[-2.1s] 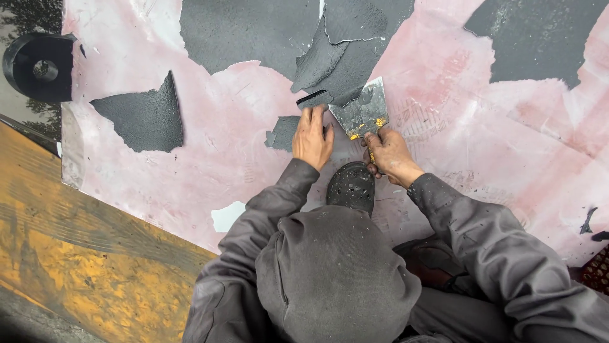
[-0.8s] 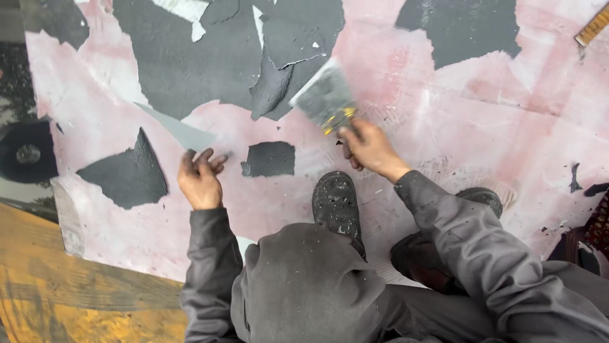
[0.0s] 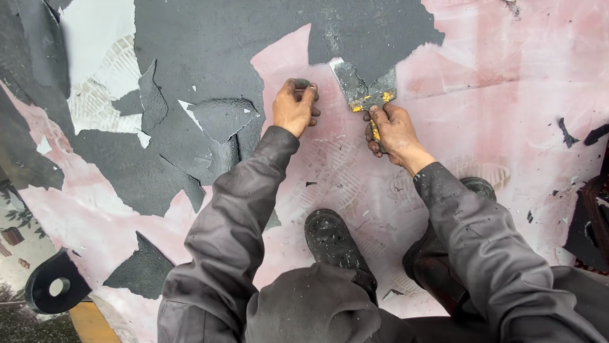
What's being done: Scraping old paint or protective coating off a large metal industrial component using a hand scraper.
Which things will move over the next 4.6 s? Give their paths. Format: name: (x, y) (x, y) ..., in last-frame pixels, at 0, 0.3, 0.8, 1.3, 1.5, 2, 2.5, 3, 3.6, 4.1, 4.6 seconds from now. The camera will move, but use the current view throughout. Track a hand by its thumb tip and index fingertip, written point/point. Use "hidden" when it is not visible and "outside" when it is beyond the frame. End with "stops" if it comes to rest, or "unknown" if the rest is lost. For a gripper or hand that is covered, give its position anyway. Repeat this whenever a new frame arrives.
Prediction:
metal scraper with yellow handle: (370, 93) (376, 75) (393, 64) (403, 73) (383, 96) (356, 54) (359, 38) outside outside outside outside
angular gray and white paint flake: (390, 43) (391, 46) (397, 30) (278, 25) (261, 135) hidden hidden hidden (263, 157) stops
large gray paint sheet: hidden hidden hidden (351, 13) (351, 13) (351, 13) (355, 10) outside (157, 74) (140, 50) (140, 50)
left hand: (315, 86)/(309, 85) (311, 49)/(311, 67) (378, 62)/(355, 33) (278, 24)/(267, 25) (240, 151)/(224, 137) (318, 75)/(312, 35) (319, 48)/(323, 35) (311, 33)/(318, 16) (119, 130)/(113, 121) (249, 49)/(252, 54) outside
right hand: (372, 106)/(367, 119) (379, 88)/(375, 104) (384, 82)/(382, 99) (411, 94)/(409, 107) (386, 111)/(380, 122) (349, 68)/(346, 84) (348, 41)/(344, 59) outside/(353, 15) outside outside outside

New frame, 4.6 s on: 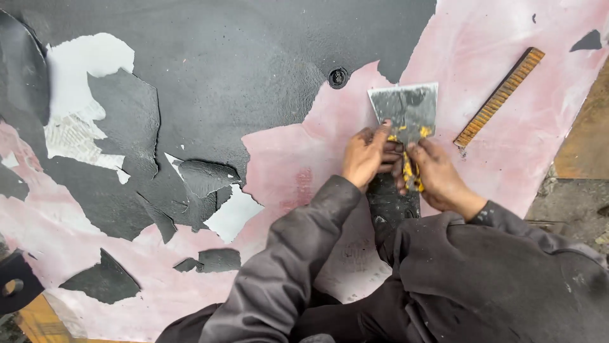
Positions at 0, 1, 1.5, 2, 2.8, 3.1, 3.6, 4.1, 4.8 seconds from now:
metal scraper with yellow handle: (407, 124) (403, 111) (398, 136) (400, 75) (395, 115) (387, 106) (397, 116) (392, 93) (385, 102)
left hand: (383, 128)/(385, 135) (387, 90)/(384, 95) (382, 114)/(381, 121) (374, 60)/(374, 69) (362, 125)/(369, 126) (368, 110)/(376, 114) (380, 114)/(385, 112) (367, 90)/(376, 90) (367, 94)/(370, 99)
right hand: (412, 140)/(402, 146) (399, 130)/(392, 144) (400, 144)/(392, 154) (403, 87)/(398, 102) (390, 139)/(391, 126) (379, 124)/(384, 113) (392, 137)/(394, 121) (381, 115)/(387, 93) (385, 111)/(385, 123)

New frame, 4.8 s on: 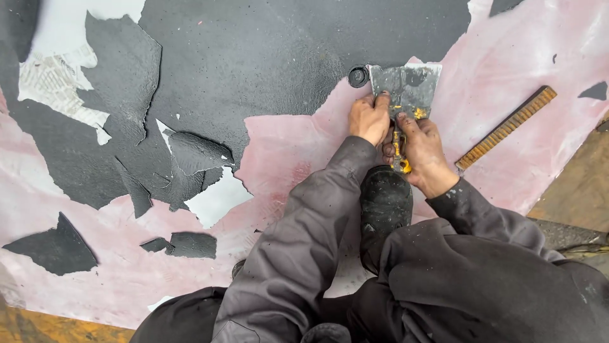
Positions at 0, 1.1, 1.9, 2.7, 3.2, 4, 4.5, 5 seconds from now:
metal scraper with yellow handle: (402, 105) (421, 83) (392, 115) (353, 114) (431, 75) (405, 108) (420, 160) (338, 120)
broad gray and white paint flake: (319, 86) (319, 86) (309, 86) (49, 71) (49, 60) (48, 44) stops
left hand: (385, 92)/(385, 100) (313, 89)/(319, 97) (308, 108)/(295, 111) (61, 91)/(90, 115) (48, 71)/(74, 67) (263, 149)/(256, 157) (392, 151)/(396, 162) (334, 97)/(337, 98)
right hand: (402, 113)/(398, 125) (421, 96)/(418, 95) (389, 128)/(385, 129) (361, 127)/(354, 125) (430, 90)/(428, 99) (407, 123)/(395, 130) (432, 184)/(430, 170) (344, 120)/(351, 119)

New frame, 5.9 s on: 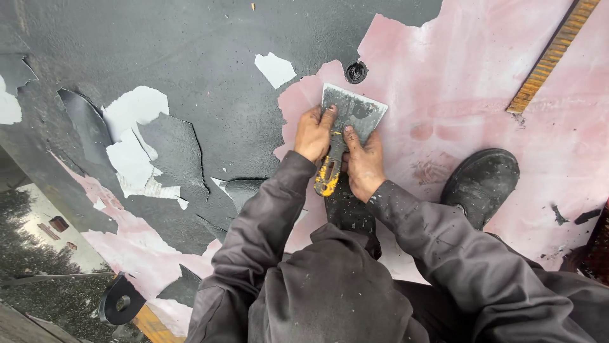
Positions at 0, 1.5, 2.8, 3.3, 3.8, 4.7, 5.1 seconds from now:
metal scraper with yellow handle: (344, 129) (369, 102) (410, 83) (401, 83) (393, 77) (363, 95) (349, 123)
left hand: (332, 108)/(339, 109) (212, 117)/(213, 121) (220, 113)/(218, 119) (221, 114)/(218, 123) (221, 110)/(218, 119) (220, 112)/(217, 118) (256, 118)/(253, 118)
right hand: (348, 130)/(353, 124) (360, 101)/(366, 80) (405, 83)/(420, 68) (400, 77)/(412, 58) (397, 74)/(409, 53) (367, 90)/(380, 69) (354, 114)/(362, 104)

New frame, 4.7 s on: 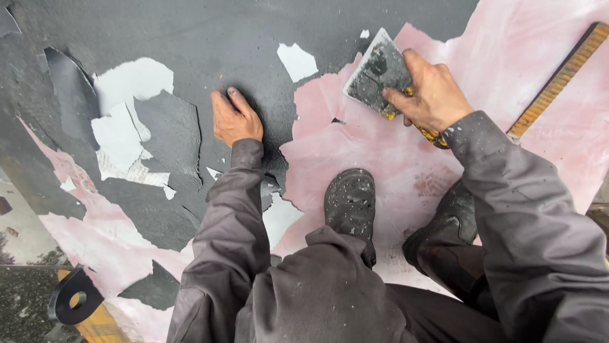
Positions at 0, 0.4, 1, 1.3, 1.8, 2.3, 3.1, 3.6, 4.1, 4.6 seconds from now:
metal scraper with yellow handle: (390, 91) (372, 116) (353, 116) (320, 94) (328, 82) (324, 88) (305, 79) (343, 110) (346, 100) (406, 147)
left hand: (232, 88)/(227, 95) (273, 100)/(268, 100) (323, 158)/(312, 125) (287, 83)/(285, 76) (301, 30)/(303, 50) (283, 28)/(290, 49) (268, 27)/(277, 47) (310, 61)/(313, 75) (304, 76)/(316, 84) (413, 199)/(397, 161)
right hand: (395, 85)/(411, 66) (379, 107)/(387, 99) (357, 130)/(353, 121) (354, 154)/(347, 157) (556, 216)/(543, 213) unknown

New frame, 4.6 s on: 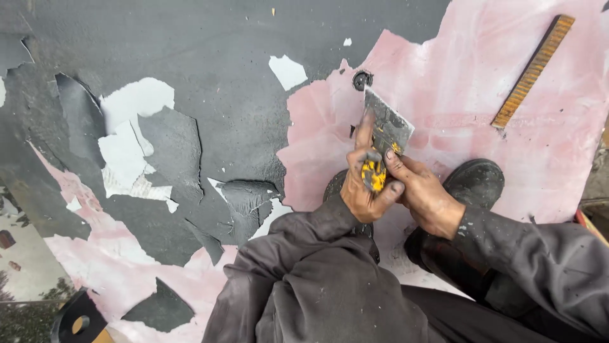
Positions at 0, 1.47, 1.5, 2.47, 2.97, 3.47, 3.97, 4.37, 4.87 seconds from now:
metal scraper with yellow handle: (384, 138) (391, 17) (391, 15) (428, 64) (398, 83) (352, 53) (392, 11) (349, 57) (324, 63)
curled gray paint flake: hidden hidden hidden hidden hidden hidden (329, 55) (324, 59) (302, 55)
left hand: (394, 184)/(375, 149) (280, 33)/(289, 37) (283, 48)/(291, 52) (280, 86)/(273, 89) (275, 85)/(269, 87) (270, 84)/(265, 84) (280, 86)/(268, 85) (254, 126)/(244, 122) (291, 92)/(280, 72)

